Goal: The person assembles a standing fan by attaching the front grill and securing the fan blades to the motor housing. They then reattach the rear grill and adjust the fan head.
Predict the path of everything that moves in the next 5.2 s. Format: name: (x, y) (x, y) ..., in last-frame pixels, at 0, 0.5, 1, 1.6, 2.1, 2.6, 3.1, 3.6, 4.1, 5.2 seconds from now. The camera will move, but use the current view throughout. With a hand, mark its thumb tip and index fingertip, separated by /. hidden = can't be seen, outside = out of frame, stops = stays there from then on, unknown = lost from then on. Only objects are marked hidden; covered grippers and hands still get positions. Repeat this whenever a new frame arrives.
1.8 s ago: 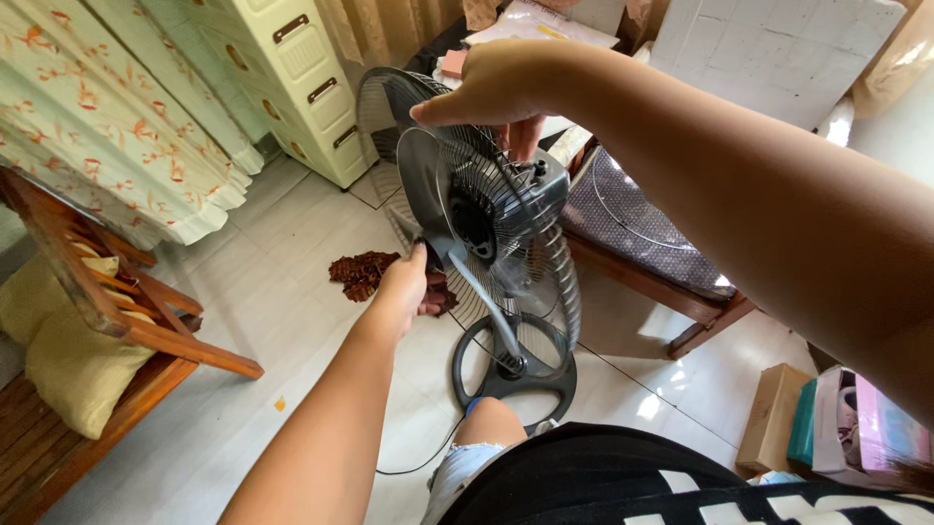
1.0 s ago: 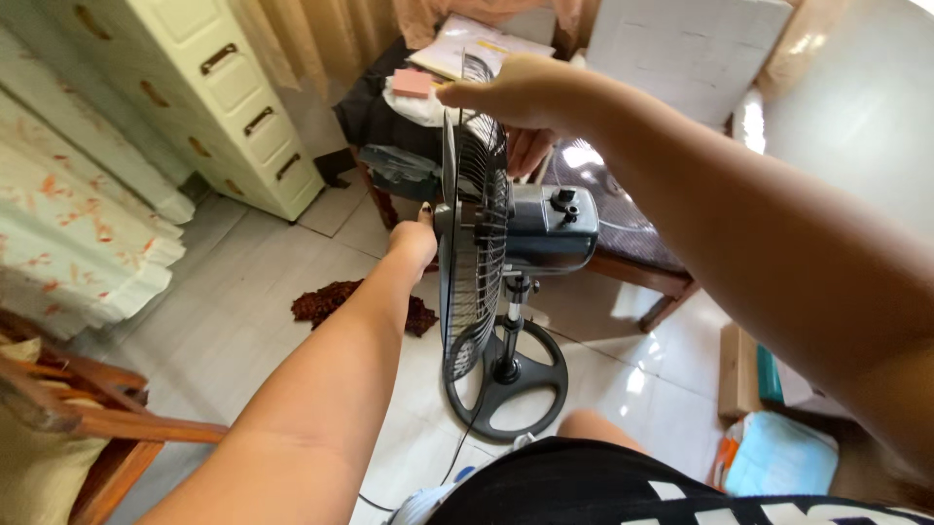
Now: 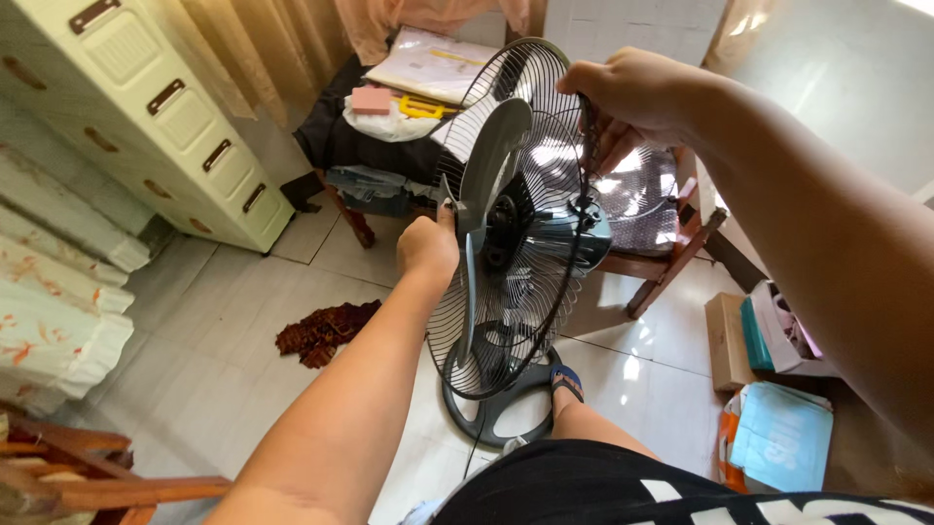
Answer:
black standing fan with rear grille: (525, 236) (522, 233) (509, 239) (508, 242) (603, 237) (625, 252) (628, 255) (630, 247) (582, 326) (565, 316)
black round blade cap: (448, 213) (448, 213) (448, 213) (448, 213) (448, 213) (448, 213) (448, 213) (448, 213) (448, 213) (533, 360)
left hand: (445, 205)/(435, 238) (450, 206)/(439, 240) (439, 225)/(437, 254) (421, 244)/(411, 242) (469, 285)/(468, 293) (477, 296)/(477, 304) (492, 340)/(494, 345) (510, 348)/(510, 352) (512, 394)/(517, 411) (540, 363)/(565, 392)
right hand: (566, 81)/(580, 129) (577, 85)/(591, 129) (527, 95)/(563, 120) (525, 92)/(564, 126) (637, 72)/(663, 100) (659, 92)/(674, 106) (657, 79)/(662, 85) (656, 83)/(656, 86) (581, 184)/(578, 188) (560, 173)/(557, 158)

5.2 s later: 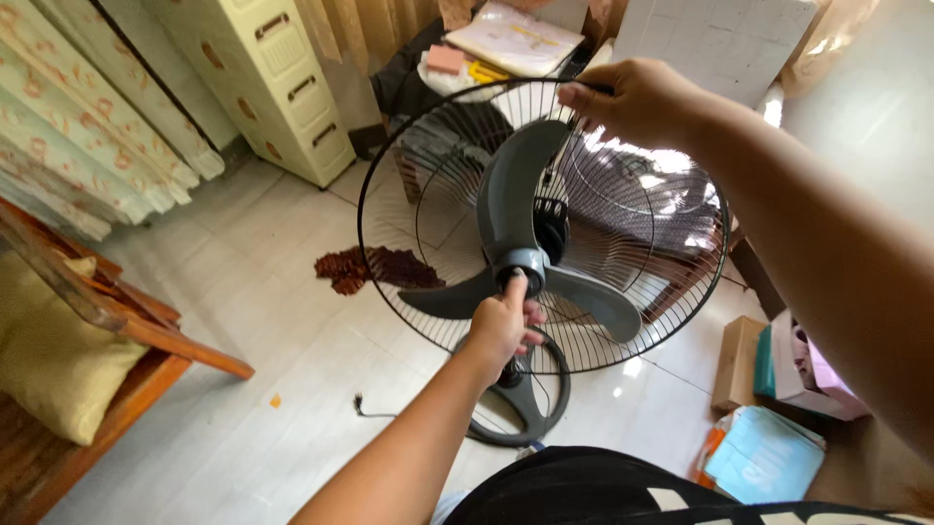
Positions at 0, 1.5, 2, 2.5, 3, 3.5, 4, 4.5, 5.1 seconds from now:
black standing fan with rear grille: (547, 236) (538, 195) (528, 188) (521, 186) stops
grey three-blade fan propeller: (520, 264) (520, 264) (520, 264) (497, 204) (494, 196) (498, 199) (494, 203) (492, 202) (487, 196)
black round blade cap: (517, 281) (507, 244) (506, 239) (507, 241) (510, 239) (501, 238) (491, 239) (488, 237) (484, 233)
left hand: (519, 277)/(536, 311) (514, 253)/(523, 278) (507, 230)/(503, 257) (489, 238)/(520, 257) (503, 226)/(515, 265) (484, 231)/(508, 251) (477, 227)/(488, 263) (490, 228)/(477, 259) (478, 245)/(478, 240)
right hand: (559, 94)/(567, 92) (540, 66)/(544, 62) (528, 53)/(535, 57) (526, 51)/(538, 49) (556, 210)/(559, 203) (562, 223)/(554, 220) (549, 228)/(551, 231) (548, 228)/(550, 229) (549, 221)/(538, 217)

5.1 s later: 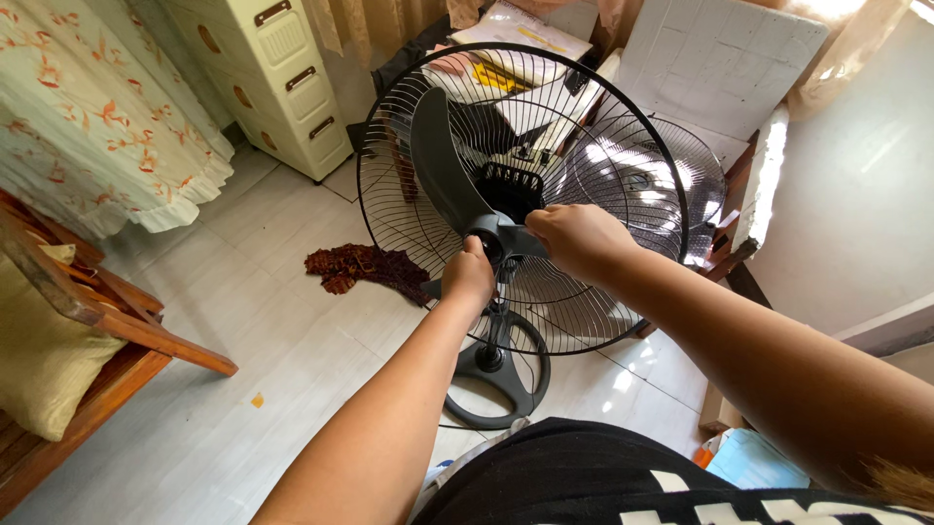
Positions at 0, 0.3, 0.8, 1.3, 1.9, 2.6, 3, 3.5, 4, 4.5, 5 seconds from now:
left hand: (473, 257)/(473, 251) (476, 260)/(469, 242) (488, 242)/(460, 251) (480, 236)/(475, 270) (489, 232)/(469, 265) (475, 233)/(487, 270) (483, 233)/(500, 269) (493, 235)/(490, 276) (498, 236)/(502, 276) (496, 243)/(504, 274) (475, 238)/(511, 269)

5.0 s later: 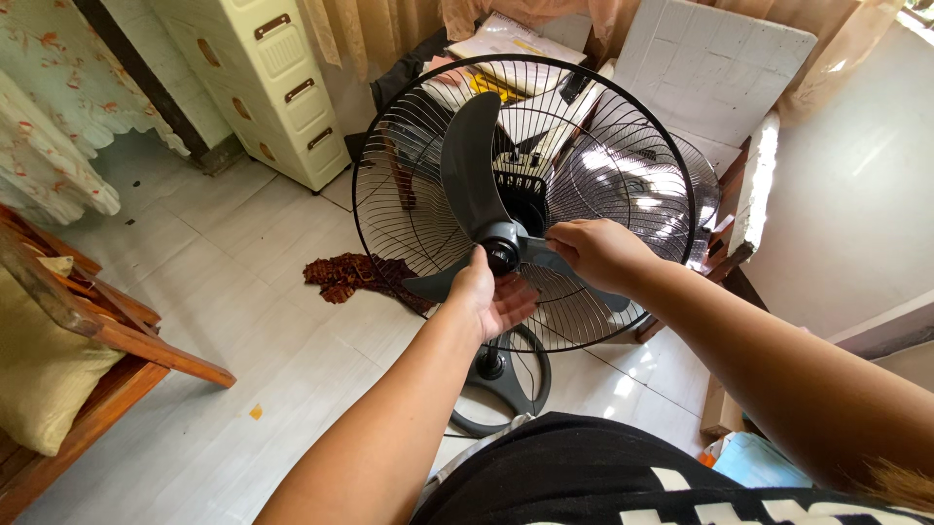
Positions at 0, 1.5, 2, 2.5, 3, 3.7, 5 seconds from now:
left hand: (479, 244)/(514, 274) (519, 249)/(518, 278) (509, 241)/(531, 279) (511, 242)/(528, 275) (503, 247)/(518, 265) (500, 253)/(496, 284) (518, 245)/(505, 273)

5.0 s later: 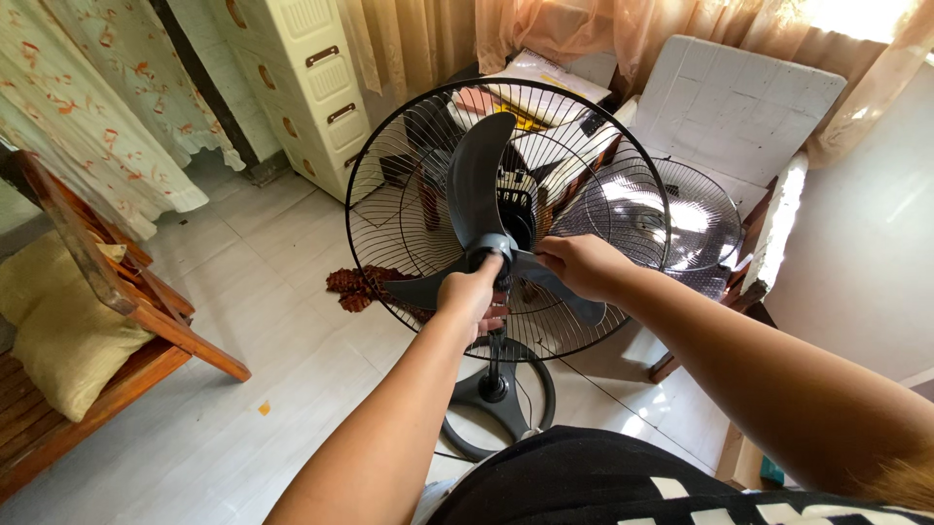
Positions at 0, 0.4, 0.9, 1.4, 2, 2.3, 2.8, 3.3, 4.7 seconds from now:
grey three-blade fan propeller: (493, 251) (493, 250) (491, 247) (494, 248) (491, 257) (491, 259) (489, 258) (491, 256) (495, 331)
black round blade cap: (489, 265) (491, 266) (490, 263) (494, 265) (468, 293) (461, 307) (451, 306) (463, 280) hidden
left hand: (498, 255)/(488, 283) (487, 245)/(480, 281) (489, 247)/(486, 279) (493, 246)/(492, 281) (492, 287)/(474, 283) (459, 283)/(464, 291) (454, 269)/(459, 281) (469, 240)/(472, 241) (485, 339)/(498, 306)
right hand: (540, 259)/(538, 254) (539, 258)/(536, 252) (538, 259)/(536, 252) (540, 258)/(537, 252) (539, 259)/(538, 252) (539, 260)/(538, 256) (529, 269)/(530, 264) (532, 253)/(545, 234) (523, 368)/(526, 346)

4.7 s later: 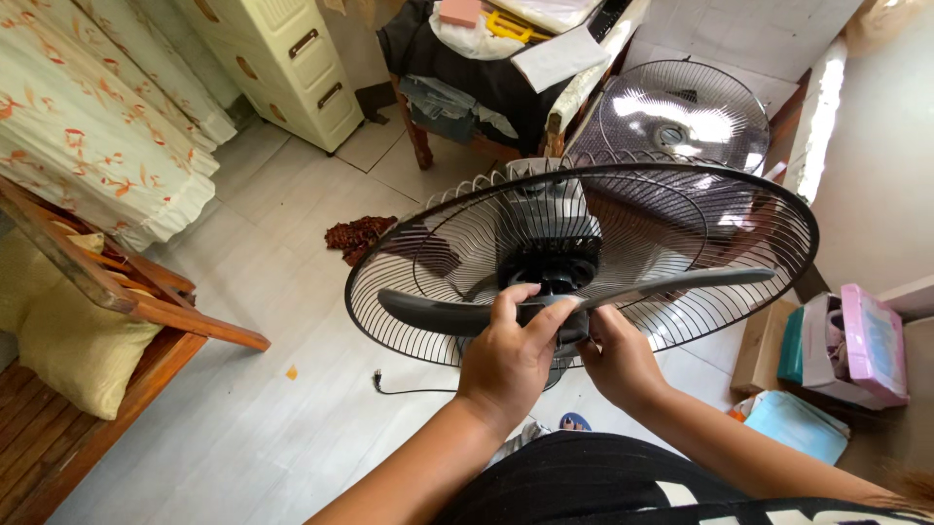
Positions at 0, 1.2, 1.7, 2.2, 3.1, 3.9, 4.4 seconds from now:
black standing fan with rear grille: (550, 262) (550, 262) (550, 262) (550, 262) (550, 262) (544, 176) (546, 172)
grey three-blade fan propeller: (555, 314) (560, 321) (567, 263) (565, 238) (568, 234) (550, 231) (543, 228)
left hand: (553, 333)/(568, 297) (553, 342)/(573, 306) (543, 276)/(563, 239) (543, 240)/(563, 207) (544, 246)/(585, 204) (520, 190)/(510, 189) (521, 180)/(508, 175)
right hand: (580, 342)/(582, 319) (583, 347)/(582, 322) (581, 285)/(576, 251) (579, 260)/(577, 224) (572, 264)/(571, 234) (567, 253)/(570, 232) (566, 250)/(571, 227)

